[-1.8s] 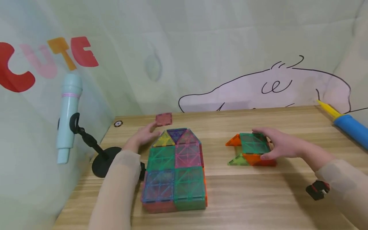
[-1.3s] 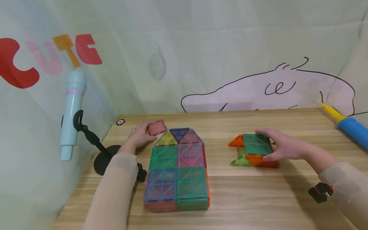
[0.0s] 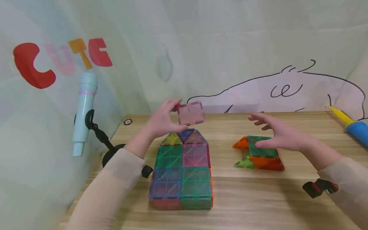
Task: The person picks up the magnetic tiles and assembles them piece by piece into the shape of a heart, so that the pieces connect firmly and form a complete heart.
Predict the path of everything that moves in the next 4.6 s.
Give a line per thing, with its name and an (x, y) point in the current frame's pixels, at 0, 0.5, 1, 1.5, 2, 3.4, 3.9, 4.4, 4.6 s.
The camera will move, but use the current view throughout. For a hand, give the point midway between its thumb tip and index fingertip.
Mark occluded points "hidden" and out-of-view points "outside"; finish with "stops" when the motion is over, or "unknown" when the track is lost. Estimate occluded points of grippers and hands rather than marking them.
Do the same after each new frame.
pink square magnetic tile: (191, 113) (215, 125) (227, 133) (236, 150) (238, 150) (233, 163) stops
small trapezoid magnetic tile assembly: (259, 154) (259, 154) (259, 154) (256, 160) (256, 160) (253, 170) (251, 169) stops
left hand: (177, 113) (201, 125) (211, 133) (202, 139) (199, 139) (231, 159) (229, 158) (230, 159) (232, 159)
right hand: (243, 130) (220, 126) (228, 131) (232, 145) (236, 146) (244, 163) (243, 162) (249, 162) (250, 161)

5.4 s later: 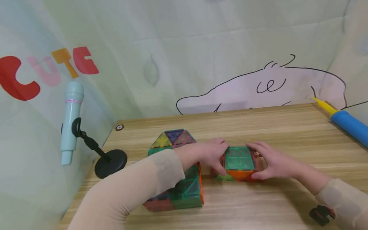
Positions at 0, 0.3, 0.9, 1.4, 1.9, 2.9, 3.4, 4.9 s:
small trapezoid magnetic tile assembly: (239, 165) (239, 164) (241, 165) (243, 159) (242, 158) (236, 162) stops
blue square magnetic tile: (163, 195) (163, 195) (163, 195) (163, 195) (163, 195) (163, 195) (159, 192) (155, 185)
left hand: (221, 158) (223, 158) (222, 156) (223, 146) (225, 143) (165, 174) (156, 186) (158, 171)
right hand: (240, 159) (241, 159) (241, 156) (246, 149) (246, 150) (243, 157) stops

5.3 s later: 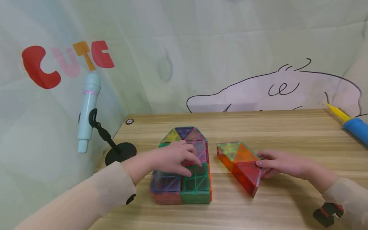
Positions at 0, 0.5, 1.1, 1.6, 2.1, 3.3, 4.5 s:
small trapezoid magnetic tile assembly: (241, 164) (241, 164) (241, 163) (233, 165) (223, 167) (218, 161) (221, 168)
left hand: (188, 169) (199, 168) (202, 162) (203, 160) (198, 156) (180, 161) (166, 157)
right hand: (248, 162) (248, 162) (248, 163) (237, 160) (224, 164) (202, 180) (212, 171)

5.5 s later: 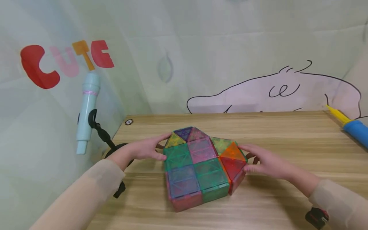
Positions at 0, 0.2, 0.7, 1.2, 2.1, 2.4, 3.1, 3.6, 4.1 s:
small trapezoid magnetic tile assembly: (231, 158) (231, 157) (236, 155) (236, 152) (239, 149) (241, 148) (243, 146) (247, 144) hidden
large house-shaped magnetic tile assembly: (194, 165) (194, 165) (198, 164) (201, 164) (206, 164) (210, 164) (213, 164) (220, 165) hidden
blue square magnetic tile: (183, 181) (184, 181) (190, 182) (194, 182) (202, 181) (207, 183) (212, 184) (223, 186) hidden
left hand: (164, 144) (163, 143) (165, 143) (168, 142) (170, 143) (173, 146) (175, 147) (179, 152) unknown
right hand: (232, 157) (233, 156) (236, 155) (238, 155) (240, 150) (242, 148) (246, 150) (250, 149) unknown

